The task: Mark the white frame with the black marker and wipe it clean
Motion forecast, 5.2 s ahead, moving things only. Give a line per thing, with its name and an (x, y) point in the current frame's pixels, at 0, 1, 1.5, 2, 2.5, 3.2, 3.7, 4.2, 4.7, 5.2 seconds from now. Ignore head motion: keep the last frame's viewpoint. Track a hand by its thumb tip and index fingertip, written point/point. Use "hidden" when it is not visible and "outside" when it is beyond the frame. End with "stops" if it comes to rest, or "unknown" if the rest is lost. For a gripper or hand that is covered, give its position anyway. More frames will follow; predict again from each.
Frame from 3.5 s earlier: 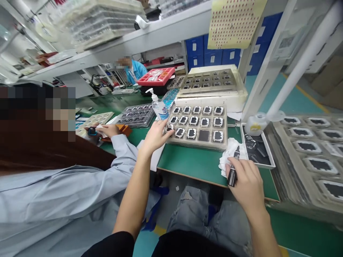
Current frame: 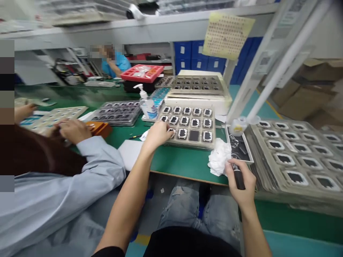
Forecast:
black marker: (238, 175) (242, 175) (223, 169) (216, 165) (214, 169) stops
white watch frame: (171, 133) (193, 155) (194, 156) (195, 157) (195, 156) (196, 158) stops
left hand: (172, 131)/(170, 133) (199, 161)/(193, 150) (200, 161)/(193, 150) (200, 160)/(195, 151) (198, 159)/(197, 152) (199, 161)/(198, 152) stops
right hand: (226, 165)/(227, 161) (231, 165)/(235, 156) (207, 163)/(213, 157) (203, 161)/(206, 156) (199, 163)/(203, 155) (202, 159)/(203, 155) stops

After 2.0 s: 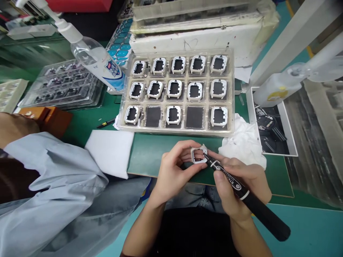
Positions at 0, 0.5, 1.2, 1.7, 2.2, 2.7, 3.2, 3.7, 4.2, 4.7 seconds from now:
black marker: (245, 195) (240, 201) (241, 194) (242, 193) (242, 192) (239, 194) (240, 193) (242, 193) (243, 194) (248, 194)
left hand: (209, 164)/(200, 147) (206, 161)/(202, 149) (207, 161)/(204, 148) (205, 161)/(205, 147) (205, 161)/(206, 148) (204, 162)/(207, 149) (206, 162)/(207, 149) (208, 162)/(208, 149) (208, 163)/(208, 150) (212, 166)/(205, 149)
right hand: (215, 172)/(223, 172) (208, 174)/(216, 171) (212, 165)/(216, 165) (211, 165)/(217, 165) (211, 165)/(217, 166) (210, 165)/(215, 166) (210, 165)/(215, 166) (213, 165)/(218, 166) (212, 165)/(217, 166) (215, 167)/(222, 170)

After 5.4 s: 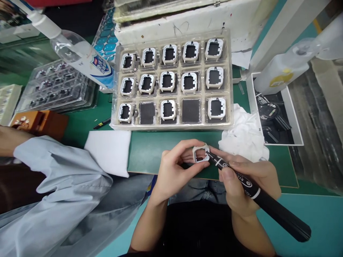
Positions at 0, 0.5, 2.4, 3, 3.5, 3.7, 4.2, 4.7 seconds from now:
black marker: (256, 195) (251, 193) outside (283, 175) outside (342, 191) (319, 199) outside
white watch frame: (201, 153) (202, 152) (195, 149) (197, 153) (197, 154) (197, 155) (240, 165) (257, 165)
crumpled white wiping cloth: (244, 135) (244, 135) (244, 135) (243, 143) (256, 149) (254, 148) (253, 142) (262, 143)
left hand: (211, 164)/(204, 146) (207, 159)/(207, 145) (204, 158)/(198, 140) (205, 162)/(202, 142) (205, 164)/(202, 144) (205, 163)/(202, 144) (257, 179)/(241, 150) (268, 176)/(257, 153)
right hand: (220, 167)/(226, 174) (214, 167)/(220, 167) (309, 194)/(291, 187) (252, 156)/(257, 151) (301, 165)/(325, 171) (287, 162)/(319, 163) (276, 163)/(284, 164) (304, 174)/(303, 184)

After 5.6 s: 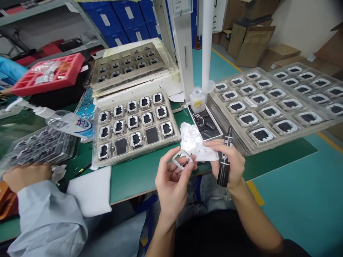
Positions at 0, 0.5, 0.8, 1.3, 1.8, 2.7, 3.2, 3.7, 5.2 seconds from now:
black marker: (226, 158) (224, 149) (219, 143) (200, 160) (197, 159) (196, 159) (207, 155) (212, 153) (194, 156)
white watch frame: (182, 160) (181, 159) (165, 153) (169, 155) (175, 159) (177, 160) (171, 158) (169, 160) (175, 163)
crumpled white wiping cloth: (197, 143) (195, 142) (191, 144) (185, 143) (186, 142) (186, 141) (186, 145) (186, 145) (183, 141)
left hand: (193, 161)/(181, 149) (191, 162)/(181, 150) (174, 155)/(166, 145) (176, 158)/(171, 147) (180, 161)/(179, 149) (180, 162)/(180, 149) (179, 165)/(173, 148) (177, 166)/(171, 150) (180, 166)/(181, 153)
right hand: (210, 154)/(210, 148) (208, 145)/(213, 142) (204, 137)/(209, 138) (183, 157)/(183, 155) (181, 156)/(181, 158) (180, 157)/(181, 159) (191, 153)/(191, 152) (200, 146)/(203, 151) (174, 161)/(185, 156)

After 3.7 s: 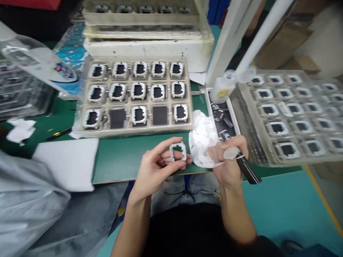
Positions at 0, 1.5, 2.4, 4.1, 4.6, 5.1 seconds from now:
black marker: (241, 160) (211, 155) (210, 153) hidden (230, 154) (231, 156)
white watch frame: (178, 151) (183, 156) (183, 155) (179, 156) (108, 135) (120, 155)
crumpled white wiping cloth: (205, 140) (199, 134) (199, 134) hidden (206, 140) (206, 140)
left hand: (188, 161)/(183, 140) (189, 160)/(192, 147) (191, 160)/(190, 142) (188, 167)/(176, 138) (130, 149)/(97, 114) (143, 172)/(113, 132)
right hand: (230, 148)/(225, 153) (185, 155)/(200, 153) (189, 152)/(200, 151) unknown

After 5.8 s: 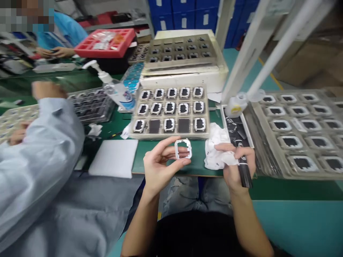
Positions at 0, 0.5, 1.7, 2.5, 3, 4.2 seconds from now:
black marker: (243, 164) (249, 168) (266, 173) (249, 175) (236, 172) (246, 172)
white watch frame: (183, 148) (201, 152) (208, 159) (212, 159) stops
crumpled white wiping cloth: (219, 148) (224, 149) (226, 150) (221, 148) (219, 145) (220, 148)
left hand: (191, 159)/(181, 138) (209, 161)/(200, 143) (215, 169)/(207, 149) (218, 171)/(212, 150) (217, 169)/(213, 153) (215, 166)/(213, 149)
right hand: (226, 156)/(237, 159) (234, 159)/(241, 160) (250, 162)/(253, 164) (233, 162)/(233, 161) (221, 161)/(219, 158) (227, 161)/(227, 160)

